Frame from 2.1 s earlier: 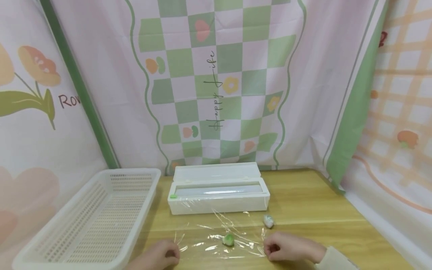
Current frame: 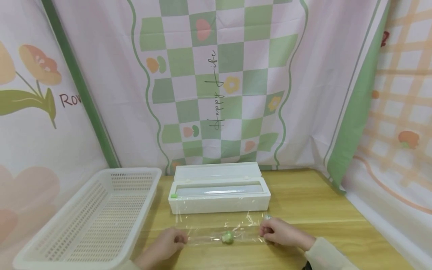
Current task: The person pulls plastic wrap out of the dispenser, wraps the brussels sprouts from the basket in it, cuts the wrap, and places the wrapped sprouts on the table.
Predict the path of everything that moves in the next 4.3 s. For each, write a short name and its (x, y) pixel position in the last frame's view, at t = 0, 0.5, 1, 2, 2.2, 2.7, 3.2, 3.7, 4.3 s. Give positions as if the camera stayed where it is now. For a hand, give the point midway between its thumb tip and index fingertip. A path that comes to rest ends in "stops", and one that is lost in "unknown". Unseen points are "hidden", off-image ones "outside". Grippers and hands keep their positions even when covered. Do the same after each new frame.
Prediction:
green brussels sprout: (228, 238) (228, 238) (228, 238) (227, 235) (229, 235) (228, 230) (227, 226) (227, 224) (226, 223)
clear plastic wrap sheet: (221, 231) (222, 230) (221, 229) (223, 223) (223, 221) (223, 218) (223, 216) stops
left hand: (194, 246) (190, 244) (198, 237) (234, 241) (234, 239) (234, 232) (232, 227) (232, 224) (229, 225)
right hand: (272, 237) (276, 239) (270, 234) (240, 237) (241, 236) (240, 229) (240, 229) (240, 225) (239, 224)

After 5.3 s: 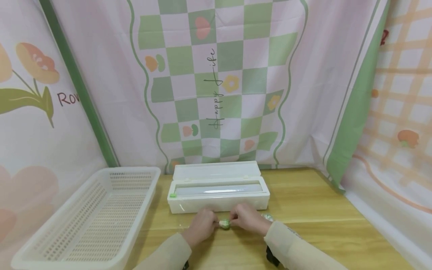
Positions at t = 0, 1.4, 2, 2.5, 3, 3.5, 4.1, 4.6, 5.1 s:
clear plastic wrap sheet: (223, 214) (196, 222) stops
left hand: (228, 226) (206, 189) (187, 188) (185, 191) (186, 194) (186, 196) stops
right hand: (239, 224) (231, 201) (209, 190) (191, 191) (184, 196) (183, 195) (185, 196) (187, 196) (191, 195)

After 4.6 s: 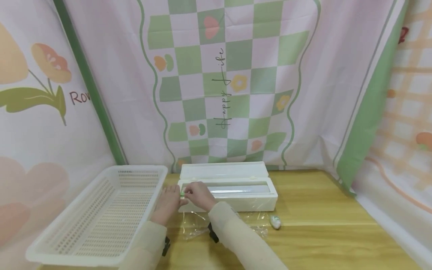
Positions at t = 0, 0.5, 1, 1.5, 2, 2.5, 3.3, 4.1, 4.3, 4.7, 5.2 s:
clear plastic wrap sheet: (201, 223) (201, 223) (201, 223) (201, 223) (201, 223) (201, 223) (201, 223) (201, 223) (229, 219) stops
green slide cutter of the wrap dispenser: (183, 194) (187, 195) (198, 194) (224, 193) (250, 193) (250, 193) (268, 193) hidden hidden hidden hidden
left hand: (193, 198) (192, 198) (192, 197) (192, 197) (192, 197) (192, 197) (192, 195) (195, 195) (196, 196) (196, 200) (198, 207)
right hand: (194, 195) (198, 195) (209, 195) (234, 194) (261, 193) (261, 193) (280, 193) (274, 195) (273, 196) (273, 197) (275, 201)

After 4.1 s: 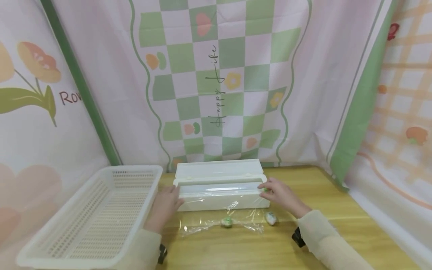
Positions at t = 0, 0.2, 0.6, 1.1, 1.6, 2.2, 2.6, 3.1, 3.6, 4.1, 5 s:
green brussels sprout: (227, 222) (227, 222) (227, 222) (227, 222) (227, 222) (227, 222) (228, 227) (227, 228) stops
clear plastic wrap sheet: (222, 217) (221, 217) (222, 217) (222, 217) (223, 220) (223, 224) (224, 228) (226, 231) (228, 236) (229, 240) (229, 240)
left hand: (190, 193) (191, 195) (192, 199) (193, 206) (194, 208) (193, 219) (193, 227) (194, 237) (196, 242) (196, 245) (204, 227)
right hand: (268, 192) (268, 193) (268, 194) (270, 198) (273, 203) (275, 214) (278, 224) (281, 234) (281, 242) (282, 248) (269, 226)

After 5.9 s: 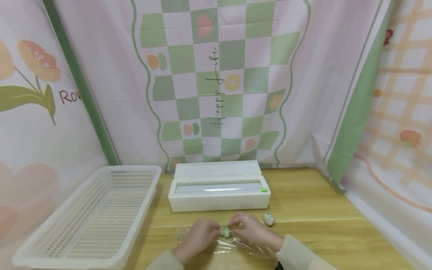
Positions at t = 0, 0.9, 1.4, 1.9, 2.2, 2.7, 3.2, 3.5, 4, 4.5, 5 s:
clear plastic wrap sheet: (225, 241) (225, 234) (226, 232) (225, 231) (225, 231) (225, 231) (225, 229) (226, 229) (226, 231) (226, 234) (227, 227)
left hand: (230, 234) (231, 231) (233, 230) (230, 227) (229, 228) (231, 234) (227, 234) (228, 233) (228, 234) (229, 232) (230, 223)

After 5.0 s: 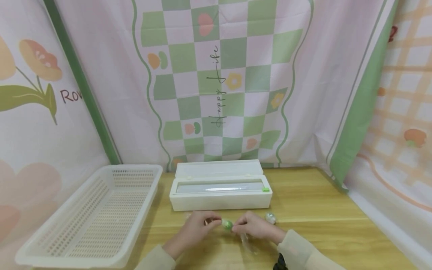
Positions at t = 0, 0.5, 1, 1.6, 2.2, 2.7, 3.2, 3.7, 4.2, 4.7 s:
green brussels sprout: (227, 225) (224, 223) (217, 220) (216, 221) (213, 219) (215, 220) (219, 222) (219, 224) (220, 224) (217, 220)
clear plastic wrap sheet: (229, 227) (224, 223) (219, 222) (218, 223) (215, 221) (213, 219) (215, 213) (213, 213) stops
left hand: (231, 223) (230, 220) (224, 215) (223, 217) (221, 215) (222, 217) (226, 217) (226, 217) (228, 215) (224, 214)
right hand: (241, 231) (237, 232) (236, 236) (239, 246) (237, 224) (233, 228) (228, 215) (226, 211) (228, 214) (227, 220)

